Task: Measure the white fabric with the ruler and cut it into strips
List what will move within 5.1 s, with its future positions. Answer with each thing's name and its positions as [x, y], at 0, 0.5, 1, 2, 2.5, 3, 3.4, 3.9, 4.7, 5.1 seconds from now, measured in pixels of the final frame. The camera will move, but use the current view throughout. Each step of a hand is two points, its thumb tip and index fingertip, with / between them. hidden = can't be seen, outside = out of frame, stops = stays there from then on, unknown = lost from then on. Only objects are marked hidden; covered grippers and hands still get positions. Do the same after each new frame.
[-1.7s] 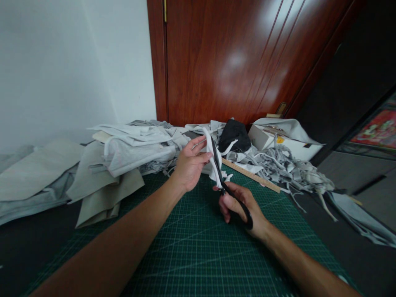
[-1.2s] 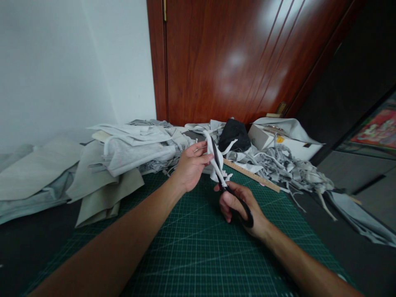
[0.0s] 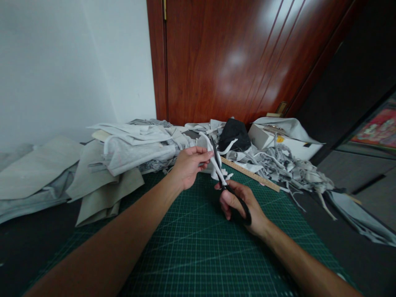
left hand: [215, 153]/[209, 155] [215, 153]/[210, 157] [214, 154]/[210, 156] [204, 139]/[202, 147] [202, 144]/[197, 144] [205, 144]/[198, 145] [207, 148]/[206, 136] [211, 151]/[208, 136] [213, 152]/[205, 141] [212, 152]/[204, 147]
right hand: [219, 192]/[216, 190] [221, 192]/[218, 194] [218, 192]/[218, 195] [209, 201]/[214, 197] [208, 203]/[213, 196] [208, 204]/[214, 195] [216, 201]/[216, 195] [217, 198]/[215, 194] [217, 195]/[216, 195] [214, 195]/[215, 194]

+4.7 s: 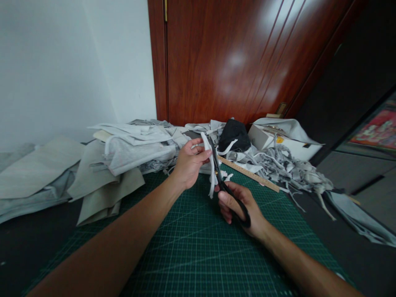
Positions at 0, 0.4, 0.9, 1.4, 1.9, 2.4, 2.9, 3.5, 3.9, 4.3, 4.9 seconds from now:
white fabric piece: [210, 157] [210, 157] [210, 156] [209, 158] [211, 158] [215, 158] [215, 157] [220, 159] stops
thin white fabric strip: hidden hidden hidden [205, 171] [208, 173] [210, 175] [210, 174] [214, 174] [215, 174] [214, 175] [211, 172]
left hand: [213, 152]/[206, 142] [213, 152]/[204, 147] [214, 156]/[206, 150] [208, 147]/[204, 151] [210, 152]/[204, 151] [211, 153]/[207, 152] [211, 154]/[208, 152] [214, 158]/[211, 156] [215, 160]/[212, 157] [215, 161]/[214, 157] [214, 161]/[217, 155]
right hand: [217, 194]/[217, 195] [214, 195]/[215, 194] [217, 195]/[217, 194] [207, 204]/[216, 194] [216, 199]/[217, 195] [219, 198]/[216, 195] [214, 197]/[216, 195] [217, 195]/[218, 194] [216, 195]/[217, 193] stops

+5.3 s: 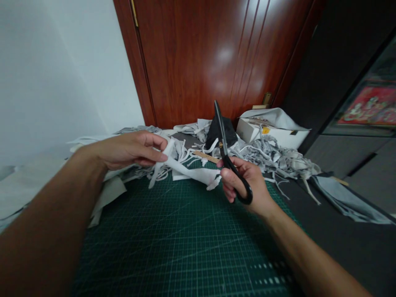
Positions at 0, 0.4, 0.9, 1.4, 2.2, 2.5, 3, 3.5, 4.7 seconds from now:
black tailor scissors: [226, 157] [252, 142] [228, 166] [220, 159] [223, 146] [225, 156] [226, 161] [223, 159] [232, 156]
white fabric piece: [189, 170] [196, 176] [193, 177] [193, 166] [185, 159] [186, 157] [188, 167] [190, 169] [196, 172]
thin white fabric strip: [158, 167] [236, 128] hidden hidden hidden hidden hidden hidden hidden
left hand: [168, 159]/[163, 159] [225, 134]/[221, 123] [180, 183]/[169, 176] [185, 164]/[182, 162] [215, 181]/[215, 168] [200, 162]/[197, 157] [210, 169]/[210, 161] [202, 161]/[200, 158] [208, 170]/[210, 161]
right hand: [218, 172]/[217, 171] [236, 153]/[240, 155] [216, 169]/[221, 174] [204, 166]/[215, 166] [210, 142]/[217, 142] [212, 152]/[217, 152] [211, 157]/[218, 163] [205, 167]/[215, 162] [214, 163]/[225, 158]

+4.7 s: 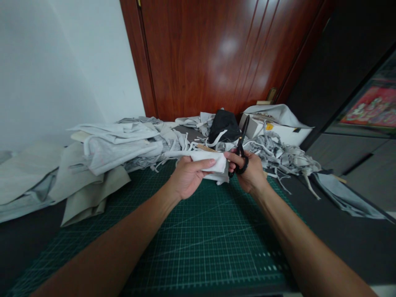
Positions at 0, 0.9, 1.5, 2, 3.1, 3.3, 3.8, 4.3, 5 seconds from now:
black tailor scissors: [241, 148] [222, 142] [202, 169] [199, 171] [199, 173] stops
white fabric piece: [208, 162] [192, 151] [161, 129] [161, 129] [159, 132] [160, 132] [160, 131] [160, 131] [166, 128]
left hand: [217, 161]/[218, 152] [204, 150]/[201, 137] [182, 132]/[173, 118] [187, 134]/[177, 120] [187, 141]/[176, 127] [187, 142]/[180, 138] [185, 142]/[180, 142] [184, 142]/[179, 138] [187, 142]/[182, 150]
right hand: [223, 155]/[232, 151] [208, 149]/[218, 149] [194, 185]/[198, 182] [190, 191]/[197, 185] [193, 187]/[196, 185] [194, 187]/[197, 185] [192, 188]/[197, 186] stops

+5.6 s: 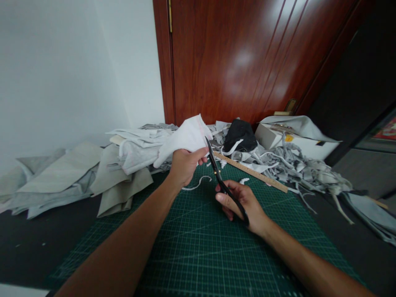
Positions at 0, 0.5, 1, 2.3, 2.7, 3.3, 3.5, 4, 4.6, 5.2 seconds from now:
white fabric piece: [187, 137] [188, 137] [191, 140] [200, 144] [200, 146] [201, 146] [201, 146] [201, 145] [201, 150] [198, 153]
left hand: [210, 149]/[205, 156] [207, 150]/[204, 154] [210, 155]/[206, 163] [217, 161]/[213, 169] [218, 162]/[213, 171] [219, 163]/[214, 172] [219, 163]/[214, 172] [219, 163]/[214, 172] [202, 140]/[198, 137] [196, 141]/[194, 136]

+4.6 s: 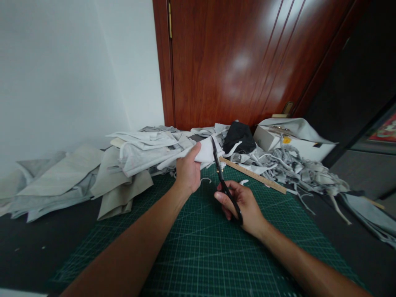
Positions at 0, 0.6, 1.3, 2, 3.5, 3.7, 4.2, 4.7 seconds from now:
left hand: [202, 142]/[198, 140] [196, 143]/[195, 138] [201, 149]/[197, 133] [197, 142]/[196, 135] [216, 153]/[203, 141] stops
right hand: [213, 192]/[218, 193] [209, 201]/[214, 197] [210, 200]/[215, 197] [209, 203]/[214, 199] [219, 191]/[218, 193] [221, 190]/[219, 192] [220, 190]/[220, 191] [216, 191]/[219, 192]

